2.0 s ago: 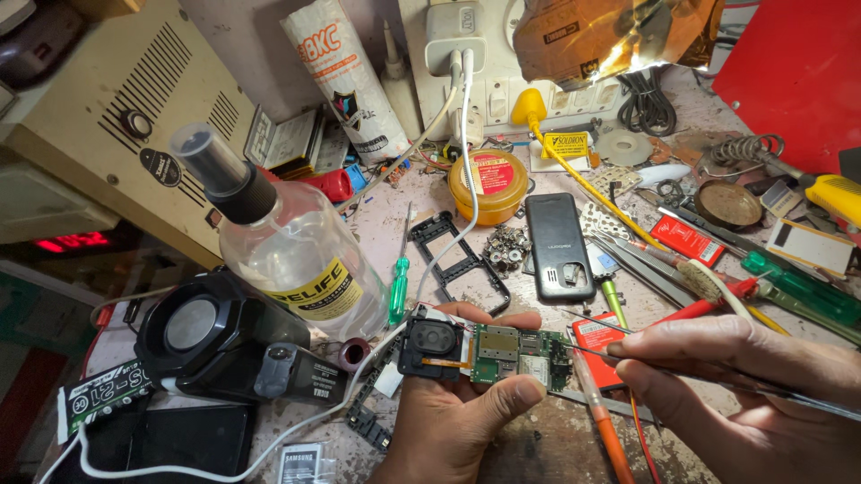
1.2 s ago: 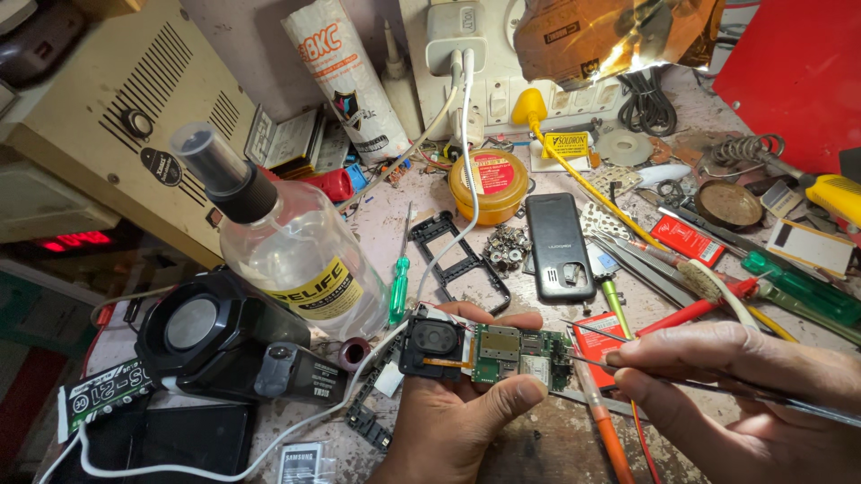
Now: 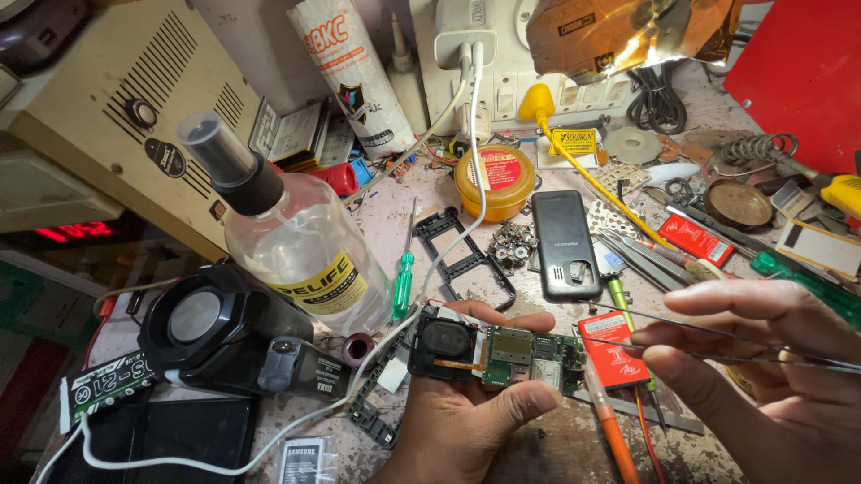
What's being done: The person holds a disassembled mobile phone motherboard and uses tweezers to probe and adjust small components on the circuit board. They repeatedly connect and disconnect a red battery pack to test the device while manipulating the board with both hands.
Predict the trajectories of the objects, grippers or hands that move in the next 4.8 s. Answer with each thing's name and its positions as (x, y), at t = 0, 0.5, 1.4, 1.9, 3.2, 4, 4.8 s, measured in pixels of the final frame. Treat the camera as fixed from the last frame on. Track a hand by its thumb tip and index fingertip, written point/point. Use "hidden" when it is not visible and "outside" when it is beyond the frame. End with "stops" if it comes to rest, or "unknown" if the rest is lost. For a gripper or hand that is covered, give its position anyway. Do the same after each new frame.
green phone motherboard with screen and speaker: (496, 354) (496, 353) (496, 353) (494, 350) (486, 373) (488, 384) (498, 390)
dark metal tweezers: (727, 343) (728, 265) (670, 291) (685, 313) (692, 366) stops
white and orange toothbrush: (706, 273) hidden hidden hidden (685, 302) (614, 424) (608, 433)
left hand: (549, 394)/(499, 326) (547, 395)/(499, 322) (548, 395)/(499, 323) (532, 389)/(501, 326) (536, 415)/(510, 341) (548, 419)/(498, 346) (559, 421)/(503, 352)
right hand: (663, 349)/(683, 297) (696, 320)/(704, 244) (662, 331)/(674, 261) (670, 342)/(675, 321) (675, 354)/(661, 258) (599, 416)/(592, 353) (588, 404)/(581, 351)

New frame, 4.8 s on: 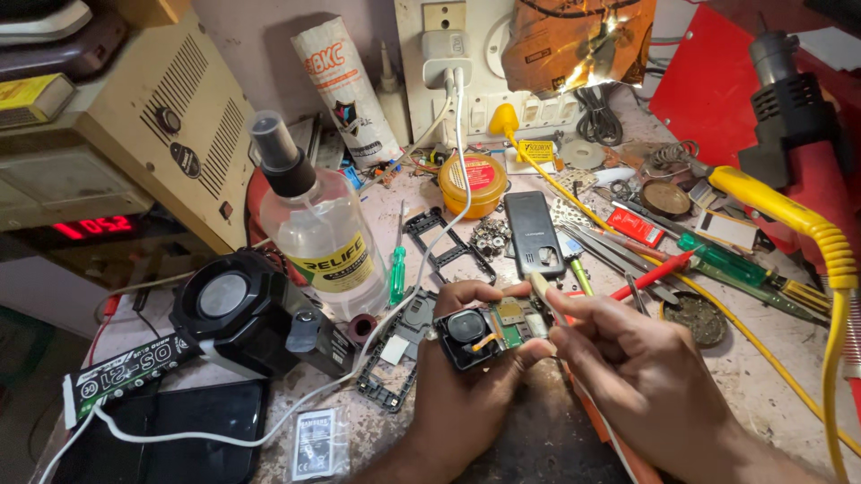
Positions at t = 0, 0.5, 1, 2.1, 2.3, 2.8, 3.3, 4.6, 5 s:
green phone motherboard with screen and speaker: (495, 329) (495, 328) (494, 326) (504, 330) (496, 323) (490, 309) (496, 312) (497, 314) (483, 301)
white and orange toothbrush: (581, 370) (583, 378) (578, 366) (607, 374) (592, 384) (680, 342) (673, 329) (630, 344) (642, 337)
left hand: (544, 347)/(497, 301) (546, 344)/(500, 297) (546, 347)/(502, 300) (553, 350)/(506, 301) (544, 343)/(502, 298) (525, 330)/(494, 288) (525, 332)/(500, 288) (538, 344)/(524, 297) (517, 323)/(499, 276)
right hand: (564, 344)/(555, 305) (562, 352)/(551, 315) (563, 339)/(551, 309) (574, 308)/(568, 278) (571, 331)/(555, 300) (640, 278)/(645, 245) (641, 277)/(637, 233) (647, 353)/(604, 332) (667, 342)/(621, 318)

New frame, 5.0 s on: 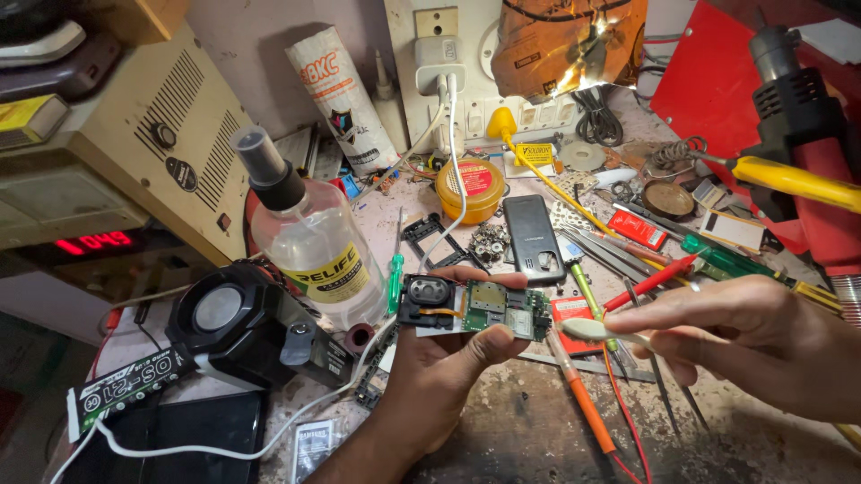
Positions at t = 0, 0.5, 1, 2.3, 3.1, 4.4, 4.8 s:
green phone motherboard with screen and speaker: (474, 308) (472, 306) (473, 320) (490, 330) (492, 330) (502, 312) (492, 311)
white and orange toothbrush: (639, 340) (632, 329) (654, 265) (625, 249) stops
left hand: (506, 329)/(490, 281) (506, 331)/(481, 281) (516, 344)/(479, 293) (519, 342)/(494, 302) (522, 348)/(496, 304) (521, 336)/(508, 305) (504, 322)/(505, 306)
right hand: (664, 345)/(617, 321) (656, 343)/(605, 315) (648, 271)/(635, 241) (572, 364)/(557, 312) (570, 363)/(553, 306) (561, 357)/(549, 315) (614, 300)/(595, 279)

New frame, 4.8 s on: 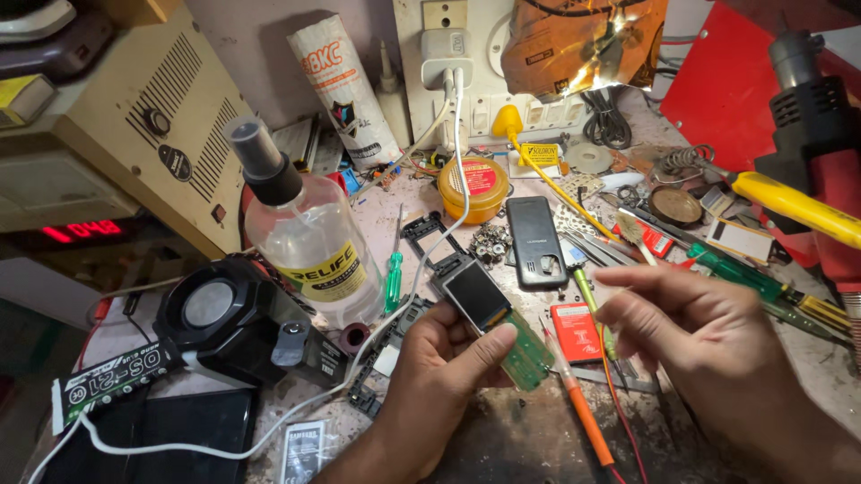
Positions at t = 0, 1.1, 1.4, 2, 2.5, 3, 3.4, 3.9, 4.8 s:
green phone motherboard with screen and speaker: (492, 320) (471, 337) (479, 338) (489, 343) (485, 362) (495, 355) (508, 358) (505, 366) (501, 374)
red phone battery: (580, 332) (576, 331) (582, 332) (595, 310) (532, 315) (534, 323) (528, 336) (524, 336) (525, 347)
left hand: (505, 333)/(506, 315) (519, 369)/(496, 329) (512, 366)/(468, 326) (461, 316)/(504, 351) (457, 322)/(533, 332) (484, 347)/(534, 347) (491, 350)/(532, 366) (481, 331)/(529, 351) (474, 352)/(501, 297)
right hand: (620, 313)/(600, 290) (576, 367)/(572, 306) (572, 372)/(577, 309) (597, 319)/(591, 292) (549, 341)/(534, 294) (543, 339)/(521, 299) (544, 343)/(522, 303) (541, 344)/(516, 308) (537, 365)/(516, 312)

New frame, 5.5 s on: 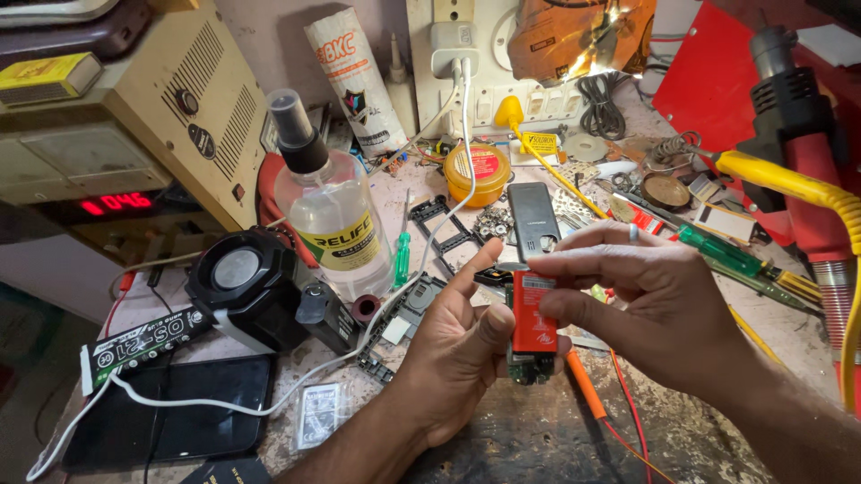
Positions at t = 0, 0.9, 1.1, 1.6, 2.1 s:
green phone motherboard with screen and speaker: (518, 327) (475, 291) (471, 292) (482, 299) (502, 279)
red phone battery: (535, 312) (506, 313) (503, 307) (519, 303) (527, 270)
left hand: (493, 308)/(495, 250) (507, 309)/(448, 220) (524, 311)/(469, 228) (502, 305)/(432, 223) (505, 299)/(429, 235)
right hand: (551, 310)/(540, 265) (505, 362)/(499, 263) (494, 353)/(495, 268) (510, 335)/(499, 276) (521, 313)/(507, 260)

